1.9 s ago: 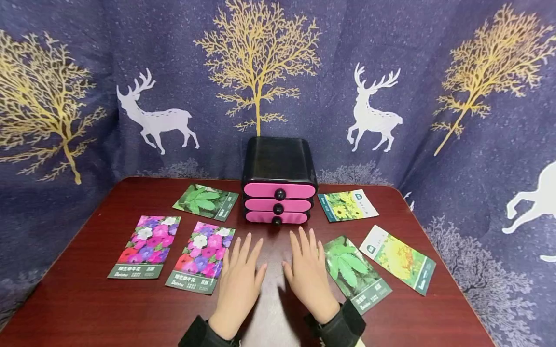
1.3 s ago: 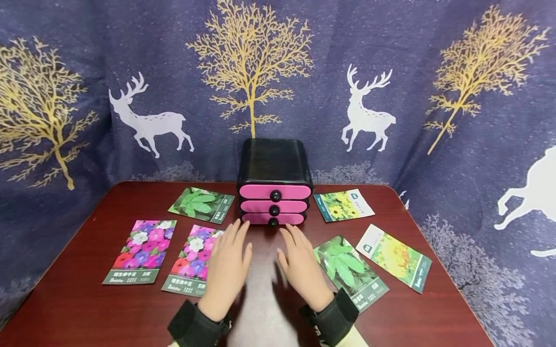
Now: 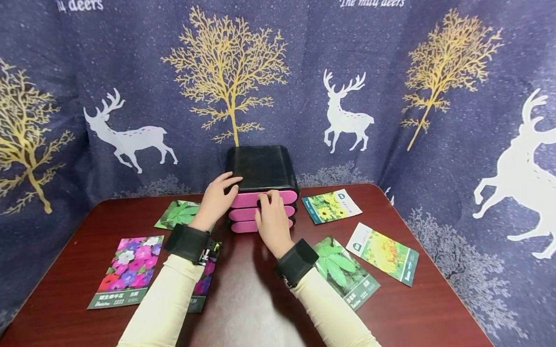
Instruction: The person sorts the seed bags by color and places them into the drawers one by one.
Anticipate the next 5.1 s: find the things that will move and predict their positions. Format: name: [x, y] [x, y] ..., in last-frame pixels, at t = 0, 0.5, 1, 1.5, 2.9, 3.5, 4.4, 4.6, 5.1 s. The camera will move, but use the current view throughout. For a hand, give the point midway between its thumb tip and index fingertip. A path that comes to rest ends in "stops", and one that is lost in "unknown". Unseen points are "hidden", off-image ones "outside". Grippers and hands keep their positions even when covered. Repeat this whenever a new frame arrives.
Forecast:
pink drawer with black knob: [260, 199] [259, 203] [259, 208] [260, 212] [258, 223] stops
pink and purple flower seed packet: [202, 280] [202, 280] [202, 280] [202, 280] [202, 280] [195, 273] [194, 281] [186, 280] [156, 254]
left hand: [238, 182] [237, 183] [236, 182] [237, 182] [222, 181] [188, 241] [185, 242] [181, 244] [143, 238]
right hand: [257, 203] [258, 210] [258, 225] [259, 238] [254, 261] stops

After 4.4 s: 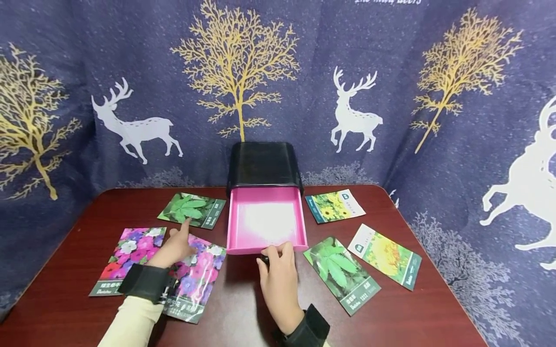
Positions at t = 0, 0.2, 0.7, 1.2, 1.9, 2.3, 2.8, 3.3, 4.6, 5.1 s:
pink and purple flower seed packet: [196, 275] [188, 274] [160, 248] [194, 246] [248, 242] [269, 228] [265, 233] [263, 222] [266, 214] [270, 218]
left hand: [188, 236] [184, 238] [148, 231] [169, 225] [229, 216] [239, 221] [245, 238] [246, 222] [256, 225] [221, 207]
right hand: [258, 258] [258, 258] [258, 258] [264, 256] [273, 264] [282, 244] [285, 232] [275, 227] [273, 224] [268, 239]

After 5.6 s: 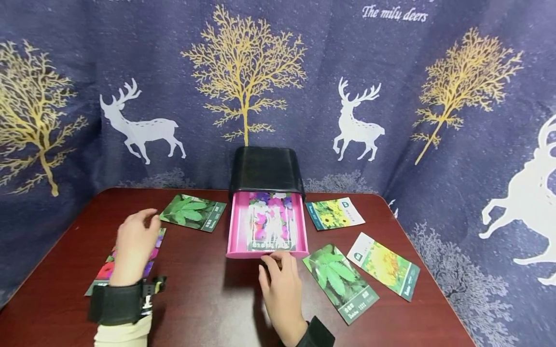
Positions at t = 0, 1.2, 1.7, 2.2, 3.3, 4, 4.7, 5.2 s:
pink and purple flower seed packet: [111, 267] [141, 256] [144, 264] [150, 259] [224, 243] [264, 232] [264, 229] [269, 222]
left hand: [153, 214] [121, 256] [118, 265] [124, 250] [203, 234] [236, 233] [242, 238] [246, 228]
right hand: [260, 263] [262, 264] [262, 264] [262, 265] [267, 253] [281, 247] [285, 243] [283, 233]

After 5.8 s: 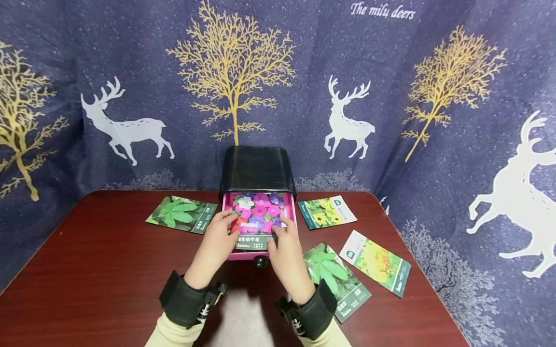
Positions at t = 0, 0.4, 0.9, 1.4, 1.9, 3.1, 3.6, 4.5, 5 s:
pink drawer with black knob: [259, 233] [259, 233] [259, 233] [259, 233] [259, 231] [257, 228] [258, 223] [259, 207] [258, 200]
left hand: [236, 225] [242, 226] [217, 203] [218, 183] [224, 183] stops
right hand: [268, 234] [263, 238] [271, 238] [257, 269] [252, 265] [249, 259] [251, 241] [253, 211] [253, 203]

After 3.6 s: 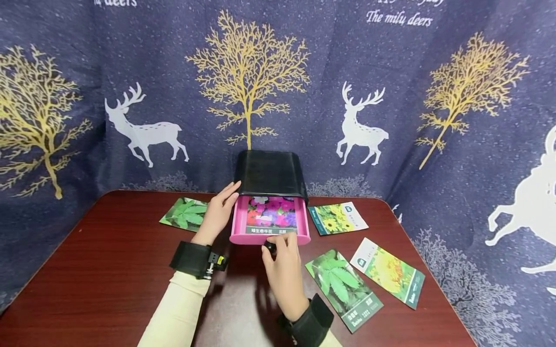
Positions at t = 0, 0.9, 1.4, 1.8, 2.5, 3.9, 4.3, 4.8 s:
pink drawer with black knob: [270, 227] [271, 211] [271, 204] stops
pink drawer with black knob: hidden hidden [259, 219] [259, 219] [267, 223] [269, 237] stops
right hand: [263, 245] [265, 214] [265, 207] [268, 210] [266, 224] [268, 262] [268, 272] [267, 275]

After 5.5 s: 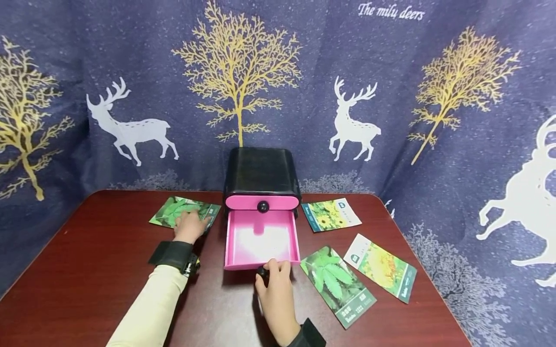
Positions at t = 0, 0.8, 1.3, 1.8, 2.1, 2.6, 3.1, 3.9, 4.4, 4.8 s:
pink drawer with black knob: [261, 241] [263, 241] [263, 242] [264, 243] [264, 243] [288, 225] stops
green leaf seed packet: [185, 213] [184, 217] [180, 217] [175, 224] [170, 246] [180, 266] [221, 278] [241, 272] [249, 268] [259, 268]
left hand: [201, 215] [192, 230] [179, 227] [161, 238] [153, 259] [158, 289] [207, 294] [216, 252] [230, 258] [234, 251]
right hand: [261, 274] [261, 274] [261, 274] [260, 274] [265, 273] [259, 267] [253, 274] [268, 277] [273, 270] [279, 249]

